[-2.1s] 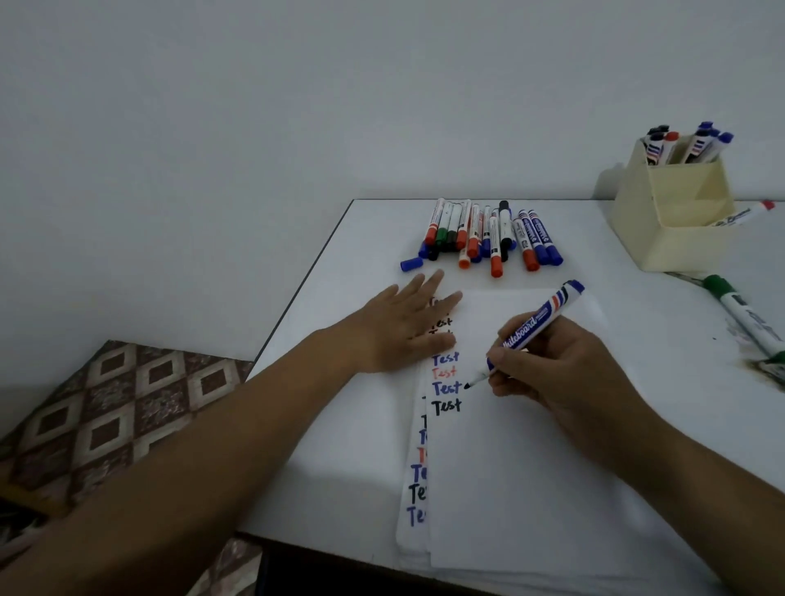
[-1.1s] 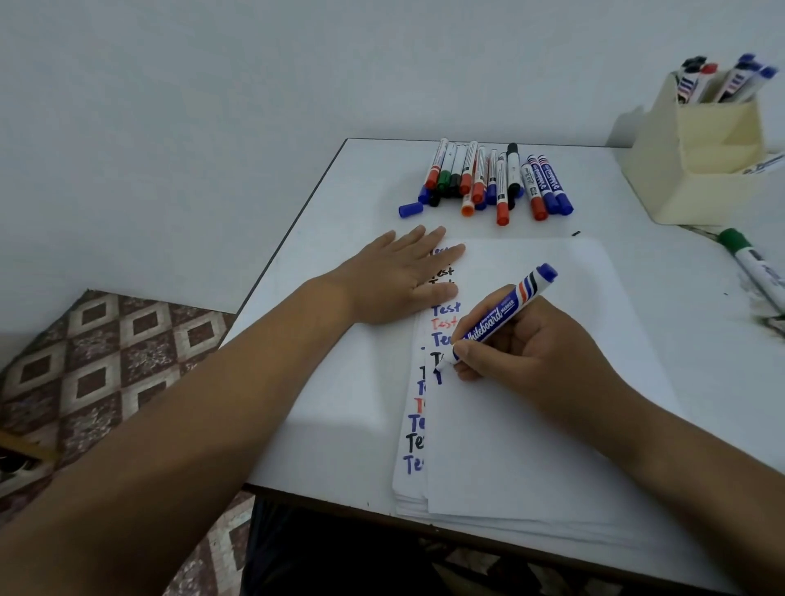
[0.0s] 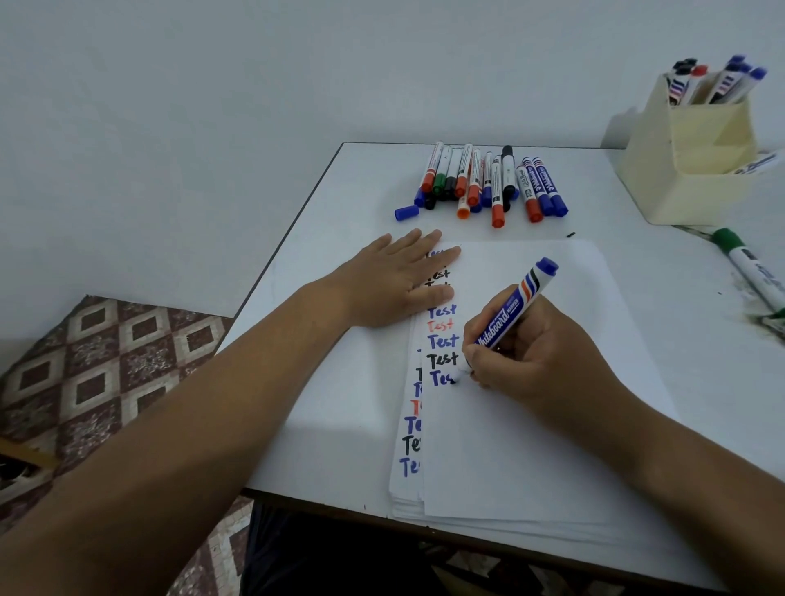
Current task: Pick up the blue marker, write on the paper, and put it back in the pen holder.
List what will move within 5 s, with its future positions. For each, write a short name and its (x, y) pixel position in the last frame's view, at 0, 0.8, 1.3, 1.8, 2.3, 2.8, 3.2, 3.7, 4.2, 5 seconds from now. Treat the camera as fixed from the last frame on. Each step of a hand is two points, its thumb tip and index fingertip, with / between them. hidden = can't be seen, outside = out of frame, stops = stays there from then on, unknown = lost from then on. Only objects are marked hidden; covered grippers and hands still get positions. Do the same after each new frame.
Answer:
blue whiteboard marker: (510, 312) (522, 300) (561, 239) (548, 229) (536, 229) (525, 232) (524, 232) (541, 234) (548, 224) outside
blue marker cap: (406, 213) (406, 213) (406, 213) (407, 213) (435, 219) (442, 228) (443, 236) (469, 233) (473, 242) (748, 60)
left hand: (447, 289)/(454, 244) (446, 288)/(454, 244) (447, 287)/(454, 246) (408, 211)/(399, 197) (424, 220)/(439, 209) (437, 230)/(447, 228) (436, 238)/(443, 238) (456, 242)/(444, 200) (450, 248)/(428, 211) (451, 255)/(431, 216)
right hand: (460, 350)/(474, 334) (475, 330)/(484, 316) (567, 222)/(539, 231) (546, 242)/(540, 225) (538, 245)/(522, 226) (521, 246)/(511, 227) (522, 243)/(508, 229) (551, 237)/(533, 231) (570, 215)/(571, 205) outside

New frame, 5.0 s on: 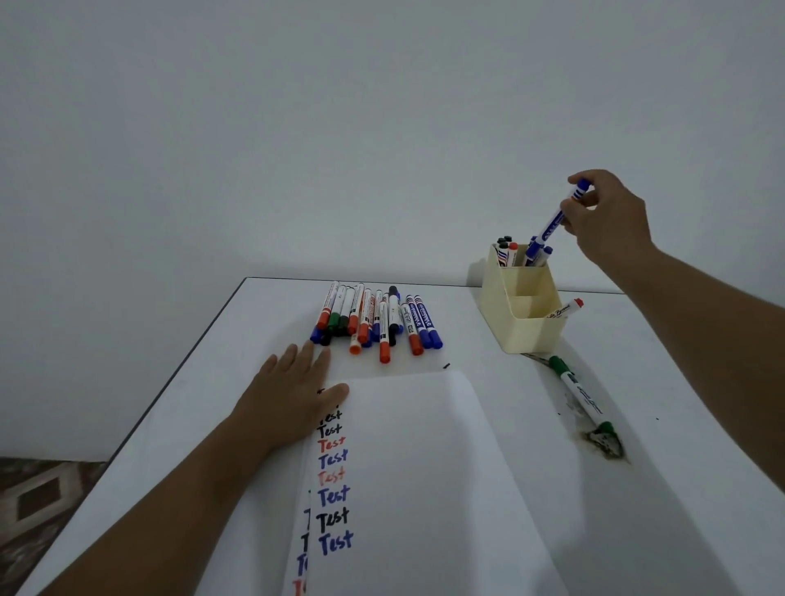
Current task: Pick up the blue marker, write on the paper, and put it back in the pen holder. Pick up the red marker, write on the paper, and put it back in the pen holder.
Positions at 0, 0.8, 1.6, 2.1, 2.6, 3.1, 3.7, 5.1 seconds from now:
blue whiteboard marker: (558, 219) (530, 244) (528, 251) stops
red whiteboard marker: (329, 302) (329, 302) (329, 302) (329, 302) (323, 302) (319, 292) (294, 300) (386, 354)
red marker cap: (323, 320) (323, 320) (323, 320) (323, 320) (310, 316) (299, 310) (267, 324) hidden
left hand: (342, 395)/(326, 351) (343, 396)/(328, 350) (299, 334)/(302, 321) (311, 327)/(328, 312) (308, 320)/(310, 318) (295, 317)/(295, 312) (263, 334)/(262, 327) (348, 374)/(343, 382)
right hand: (570, 201)/(569, 184) (517, 249)/(522, 222) (379, 414)/(370, 387) (380, 412)/(370, 387) (381, 412)/(372, 386) (381, 412)/(371, 388) (380, 417)/(371, 388) (384, 360)/(377, 348)

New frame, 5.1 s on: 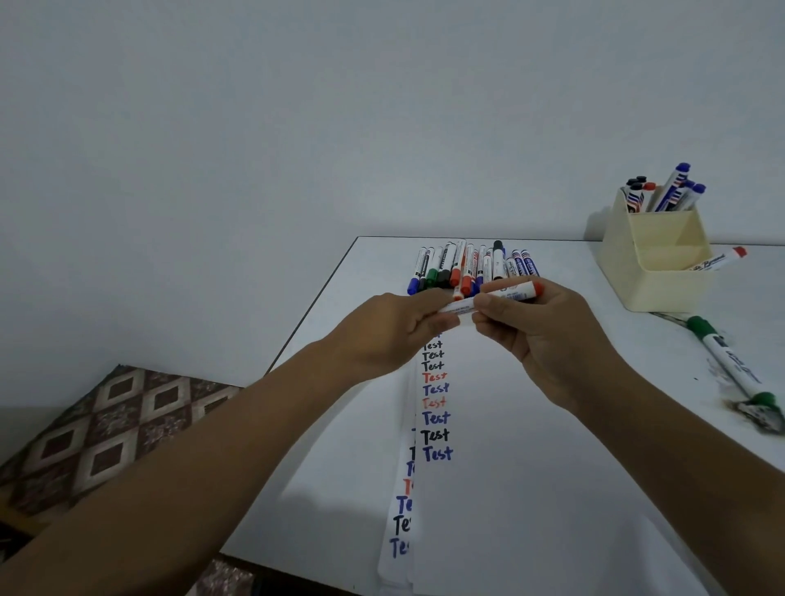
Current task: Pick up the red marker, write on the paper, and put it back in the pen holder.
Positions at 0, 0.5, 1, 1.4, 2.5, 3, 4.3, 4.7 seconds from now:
red whiteboard marker: (491, 297) (535, 304) (525, 326) (534, 329) (486, 418) (483, 423) (491, 428) (496, 424)
red marker cap: hidden (389, 308) (422, 301) stops
left hand: (452, 315)/(447, 322) (395, 312)/(397, 302) (427, 303)/(423, 300) (420, 313)/(417, 292) (431, 375)/(434, 330) stops
right hand: (489, 299)/(481, 291) (544, 297)/(538, 297) (542, 314)/(528, 318) (545, 311)/(528, 321) (440, 443)/(449, 442) (438, 448)/(445, 451) (444, 453)/(451, 455) (448, 448)/(455, 451)

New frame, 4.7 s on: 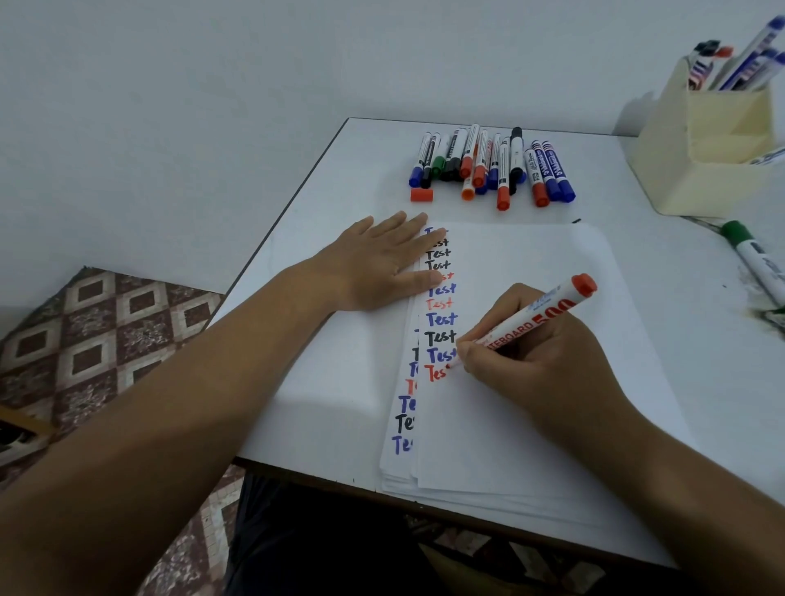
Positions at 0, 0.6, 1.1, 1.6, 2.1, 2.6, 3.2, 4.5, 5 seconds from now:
red whiteboard marker: (525, 320) (531, 314) (590, 218) (569, 227) (546, 222) (534, 221) (521, 230) outside outside
red marker cap: (421, 194) (421, 194) (421, 194) (421, 194) (434, 190) (455, 202) (458, 215) (764, 78) (735, 118)
left hand: (436, 273)/(441, 225) (435, 274)/(440, 225) (437, 276)/(442, 227) (418, 197)/(412, 166) (426, 193)/(436, 181) (445, 206)/(459, 195) (453, 216)/(466, 212) (440, 264)/(449, 211) (410, 286)/(431, 241)
right hand: (461, 346)/(470, 348) (467, 338)/(479, 341) (547, 216)/(549, 208) (556, 220)/(558, 214) (549, 230)/(545, 211) (532, 227)/(529, 208) (518, 237)/(514, 216) outside outside

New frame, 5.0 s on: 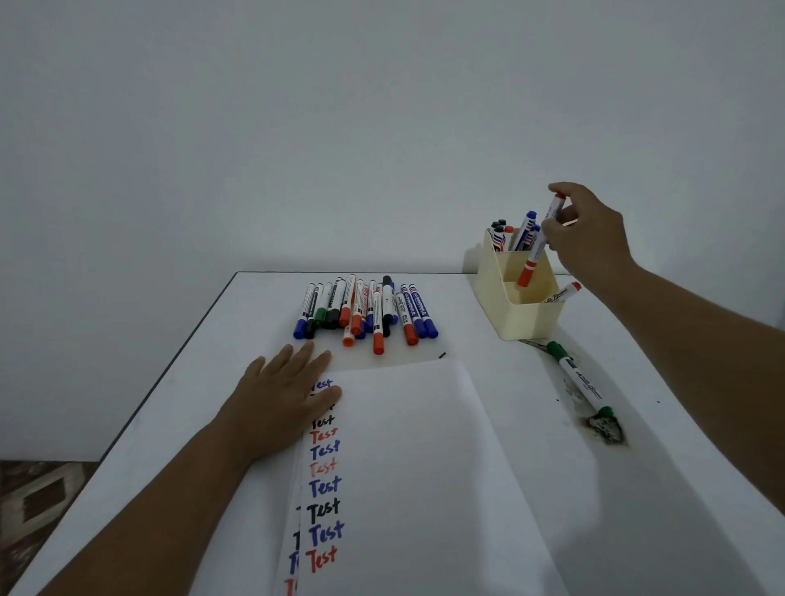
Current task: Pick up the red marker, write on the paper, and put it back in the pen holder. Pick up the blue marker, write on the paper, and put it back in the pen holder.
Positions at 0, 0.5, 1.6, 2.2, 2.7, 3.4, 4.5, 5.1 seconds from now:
red whiteboard marker: (542, 236) (523, 230) hidden hidden hidden hidden hidden hidden
red marker cap: (525, 275) (508, 268) hidden hidden hidden hidden hidden hidden
blue whiteboard marker: (305, 308) (305, 308) (305, 308) (305, 308) (298, 309) (314, 298) (386, 377) (410, 421)
blue marker cap: (299, 329) (299, 329) (299, 329) (299, 329) hidden hidden (275, 353) (266, 373)
left hand: (303, 440)/(319, 389) (314, 435)/(326, 385) (331, 404)/(330, 354) (336, 385)/(327, 350) (300, 330)/(276, 349) (285, 340)/(292, 345) (272, 359)/(286, 328) (324, 415)/(334, 366)
right hand: (549, 218)/(550, 189) (529, 218)/(535, 190) (523, 219)/(517, 202) (370, 433)/(374, 356) (367, 439)/(367, 369) (343, 424)/(364, 327) (397, 350)/(384, 362) (376, 447)/(375, 426)

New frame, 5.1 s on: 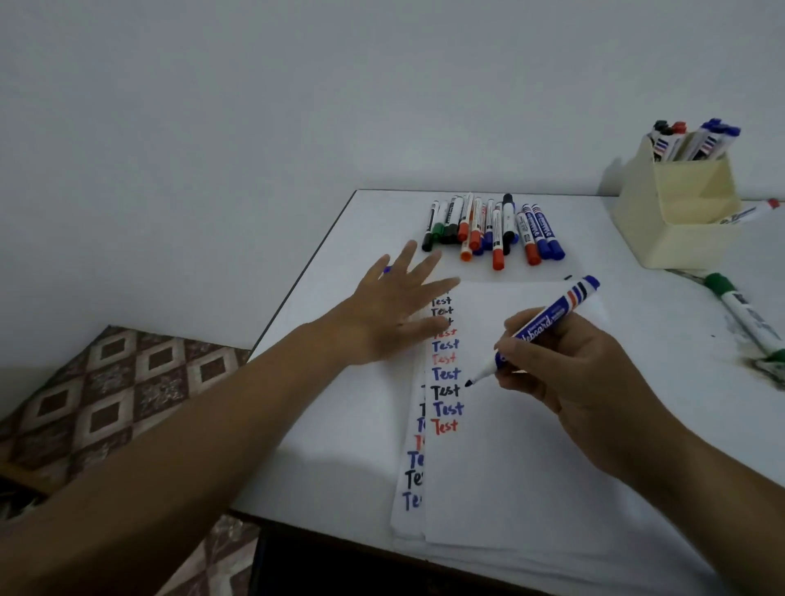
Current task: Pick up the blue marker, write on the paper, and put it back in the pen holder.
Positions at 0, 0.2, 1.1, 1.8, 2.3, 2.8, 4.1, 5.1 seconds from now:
blue whiteboard marker: (536, 328) (510, 348) (485, 381) (492, 383) (494, 382) (498, 378) (515, 302) (490, 316)
blue marker cap: (386, 270) (386, 270) (386, 270) (386, 270) (386, 270) (386, 270) (400, 280) (430, 294)
left hand: (446, 316)/(456, 274) (448, 345)/(457, 300) (449, 348)/(457, 301) (449, 349)/(457, 301) (449, 349)/(457, 301) (450, 350)/(457, 301) (395, 279)/(401, 277) (424, 295)/(436, 293)
right hand: (504, 342)/(502, 325) (467, 383)/(476, 357) (444, 420)/(458, 391) (449, 426)/(463, 397) (453, 422)/(467, 396) (456, 415)/(472, 388) (528, 305)/(506, 293) (496, 317)/(477, 298)

